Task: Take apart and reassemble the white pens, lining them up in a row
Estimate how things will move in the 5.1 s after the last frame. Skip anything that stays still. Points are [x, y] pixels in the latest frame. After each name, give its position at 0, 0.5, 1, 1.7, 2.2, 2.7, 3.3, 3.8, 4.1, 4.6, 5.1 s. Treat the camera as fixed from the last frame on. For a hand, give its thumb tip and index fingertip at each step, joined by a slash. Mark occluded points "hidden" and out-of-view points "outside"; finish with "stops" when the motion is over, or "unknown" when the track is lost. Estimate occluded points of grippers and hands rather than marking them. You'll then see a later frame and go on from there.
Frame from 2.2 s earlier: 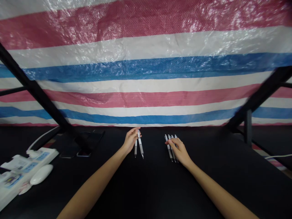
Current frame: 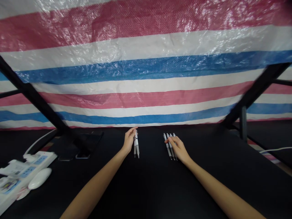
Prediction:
white pen with grey grip: [167, 146] [167, 146] [167, 146] [167, 145] [166, 144] [159, 140] [157, 142] [154, 138] [154, 138] [154, 141] [157, 138]
left hand: [137, 129]/[138, 127] [137, 129]/[139, 128] [139, 132]/[140, 127] [138, 134]/[143, 132] [141, 134]/[144, 131] [146, 137]/[148, 131] [149, 141]/[149, 140] [143, 134]/[144, 134] [142, 134]/[143, 136] [143, 134]/[143, 138] [145, 136]/[146, 137]
right hand: [169, 138]/[165, 143] [168, 137]/[165, 143] [168, 138]/[165, 143] [164, 142]/[165, 145] [166, 146]/[164, 146] [164, 142]/[163, 142] [164, 142]/[163, 142] [165, 141]/[163, 139] [165, 141]/[163, 139] [165, 140]/[164, 141] [169, 137]/[168, 144]

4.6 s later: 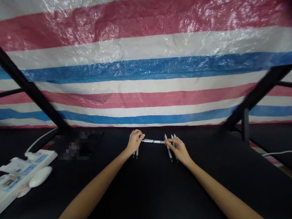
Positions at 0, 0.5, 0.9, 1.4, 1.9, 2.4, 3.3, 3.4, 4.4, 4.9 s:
left hand: [143, 134]/[144, 138] [146, 136]/[146, 137] [144, 135]/[145, 140] [148, 139]/[148, 139] [149, 140]/[149, 140] [147, 136]/[145, 145] [147, 139]/[146, 138] [146, 138]/[146, 141] [142, 132]/[140, 140] [138, 130]/[138, 138]

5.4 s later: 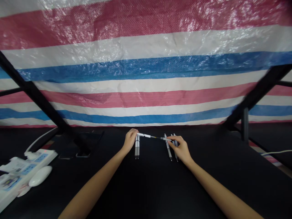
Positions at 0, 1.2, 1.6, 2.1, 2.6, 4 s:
left hand: [137, 130]/[139, 136] [143, 133]/[143, 140] [145, 135]/[145, 141] [145, 138]/[146, 141] [147, 140]/[147, 138] [144, 137]/[144, 134]
right hand: [168, 140]/[166, 138] [165, 141]/[163, 140] [165, 141]/[163, 141] [165, 141]/[164, 143] [167, 139]/[168, 150] [164, 143]/[164, 143]

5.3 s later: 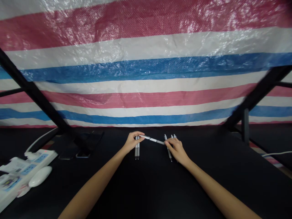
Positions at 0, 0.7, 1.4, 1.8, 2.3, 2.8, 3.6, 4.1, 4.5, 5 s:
white pen with grey grip: [153, 140] [151, 139] [142, 145] stops
left hand: [145, 138]/[145, 135] [142, 134]/[142, 132] [138, 131]/[140, 127] [138, 131]/[140, 126] [138, 131]/[140, 127] [139, 131]/[140, 125] [139, 131]/[140, 128] [139, 131]/[140, 128] [139, 132]/[141, 130] [142, 134]/[143, 129]
right hand: [165, 142]/[163, 145] [164, 143]/[164, 145] [168, 139]/[166, 143] stops

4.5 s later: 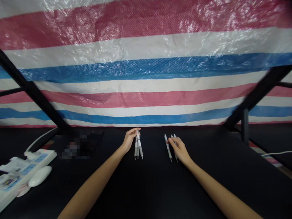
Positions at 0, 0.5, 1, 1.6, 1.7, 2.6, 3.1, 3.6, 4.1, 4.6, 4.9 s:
white pen with grey grip: [168, 148] [168, 148] [168, 148] [167, 147] [167, 146] [159, 143] [156, 140] stops
left hand: [139, 131]/[141, 129] [142, 134]/[143, 129] [142, 135]/[144, 134] [143, 137]/[146, 138] [143, 138]/[146, 139] [150, 143]/[151, 143] [145, 136]/[145, 138] [146, 137]/[146, 137] [145, 136]/[145, 141] [145, 136]/[146, 137] [145, 136]/[146, 137]
right hand: [169, 138]/[166, 143] [169, 138]/[167, 143] [166, 142]/[167, 146] [166, 148]/[164, 146] [167, 148]/[164, 146] [166, 142]/[164, 142] stops

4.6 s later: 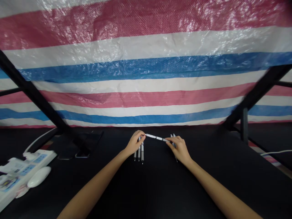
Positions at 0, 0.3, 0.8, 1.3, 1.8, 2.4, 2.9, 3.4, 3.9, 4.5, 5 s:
left hand: [145, 136]/[146, 136] [144, 136]/[146, 137] [143, 135]/[143, 141] [147, 140]/[147, 137] [147, 139]/[146, 139] [141, 132]/[142, 135] [138, 130]/[139, 134] [138, 130]/[139, 134] [139, 130]/[139, 134] [140, 132]/[140, 136] [145, 137]/[146, 137]

